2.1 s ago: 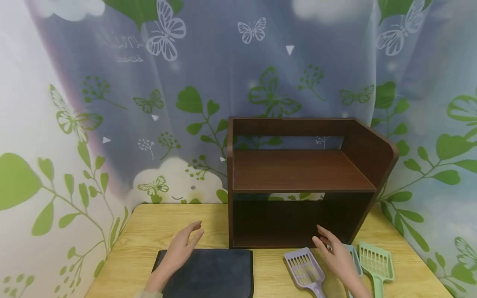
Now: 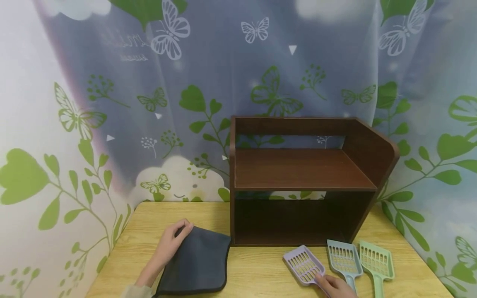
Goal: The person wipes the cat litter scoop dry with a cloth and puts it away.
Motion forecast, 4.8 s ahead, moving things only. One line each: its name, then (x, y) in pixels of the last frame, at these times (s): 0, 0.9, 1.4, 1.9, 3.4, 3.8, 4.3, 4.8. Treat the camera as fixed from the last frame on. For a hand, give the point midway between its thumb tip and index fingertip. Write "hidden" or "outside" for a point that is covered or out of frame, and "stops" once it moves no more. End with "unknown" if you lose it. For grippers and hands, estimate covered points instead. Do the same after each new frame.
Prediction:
dark gray cloth: (195, 261) (187, 250) (200, 242) (203, 246) (211, 234) (214, 242) (215, 242) (208, 244)
purple litter scoop: (307, 268) (301, 255) (297, 244) (291, 238) (262, 251) (263, 251) (261, 251) (259, 254)
left hand: (196, 224) (192, 214) (195, 212) (202, 216) (258, 229) (260, 237) (263, 239) (249, 227)
right hand: (311, 273) (311, 263) (305, 252) (298, 249) (269, 257) (270, 256) (267, 257) (269, 261)

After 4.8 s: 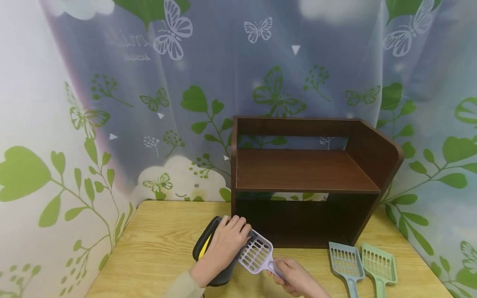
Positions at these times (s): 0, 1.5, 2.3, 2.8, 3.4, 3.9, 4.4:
dark gray cloth: (209, 244) (207, 241) (221, 235) (213, 233) (213, 264) (232, 267) (229, 269)
purple litter scoop: (260, 255) (261, 252) (267, 248) (264, 248) (271, 245) (271, 240) (258, 250)
left hand: (250, 228) (250, 226) (265, 245) (252, 250) (240, 233) (240, 225) (241, 222)
right hand: (270, 262) (272, 257) (272, 253) (273, 252) (284, 253) (283, 250) (273, 261)

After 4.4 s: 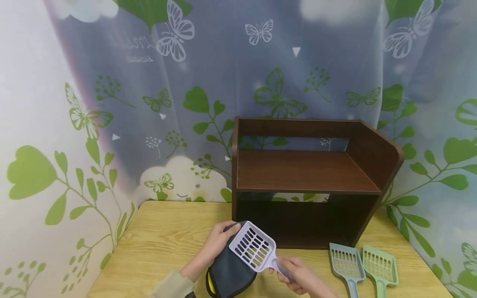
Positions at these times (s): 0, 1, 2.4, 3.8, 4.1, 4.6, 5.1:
dark gray cloth: (230, 269) (225, 256) (223, 261) (251, 256) (259, 251) (266, 259) (252, 256)
purple litter scoop: (259, 250) (262, 252) (258, 262) (273, 241) (278, 233) (283, 223) (271, 237)
left hand: (242, 222) (245, 220) (254, 231) (249, 212) (257, 215) (262, 222) (247, 212)
right hand: (273, 261) (280, 256) (281, 260) (277, 255) (278, 245) (279, 236) (276, 250)

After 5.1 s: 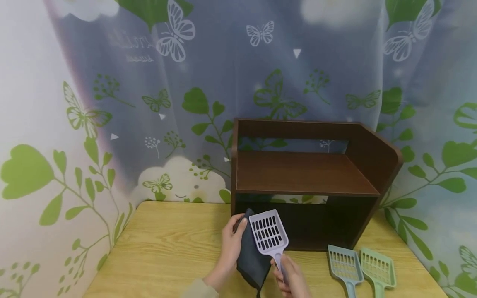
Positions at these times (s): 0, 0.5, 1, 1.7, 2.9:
dark gray cloth: (251, 257) (237, 266) (237, 266) (228, 269) (220, 271)
purple litter scoop: (271, 238) (260, 252) (267, 244) (285, 209) (261, 159)
left hand: (247, 214) (245, 217) (245, 219) (243, 234) (232, 236)
right hand: (275, 252) (273, 265) (281, 256) (296, 224) (261, 167)

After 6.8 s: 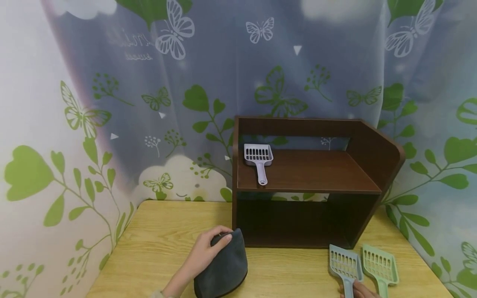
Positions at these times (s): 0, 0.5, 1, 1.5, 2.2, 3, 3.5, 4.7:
dark gray cloth: (224, 267) (225, 266) (225, 266) (224, 266) (219, 247) (226, 230) (221, 229) (219, 267)
blue litter scoop: hidden hidden (328, 251) (308, 239) (273, 243) (264, 241) (261, 245) (271, 241)
left hand: (234, 229) (235, 230) (235, 229) (234, 228) (228, 210) (266, 237) (259, 232) (242, 226)

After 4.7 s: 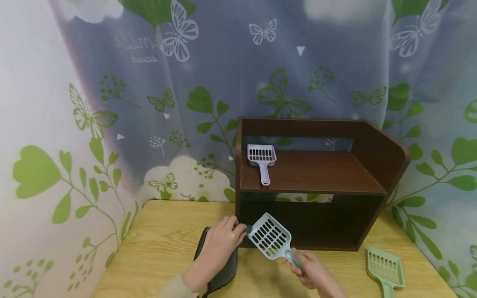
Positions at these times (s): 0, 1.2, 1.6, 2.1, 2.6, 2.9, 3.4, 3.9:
dark gray cloth: (222, 267) (230, 234) (227, 232) (216, 230) (223, 263) (231, 262) stops
blue litter scoop: (274, 241) (272, 237) (273, 242) (269, 246) (273, 242) (269, 238) (260, 241) (259, 248)
left hand: (245, 225) (274, 233) (270, 245) (253, 245) (243, 227) (240, 219) (242, 215) (244, 214)
right hand: (284, 251) (275, 247) (280, 248) (279, 250) (286, 250) (282, 248) (273, 252) (276, 255)

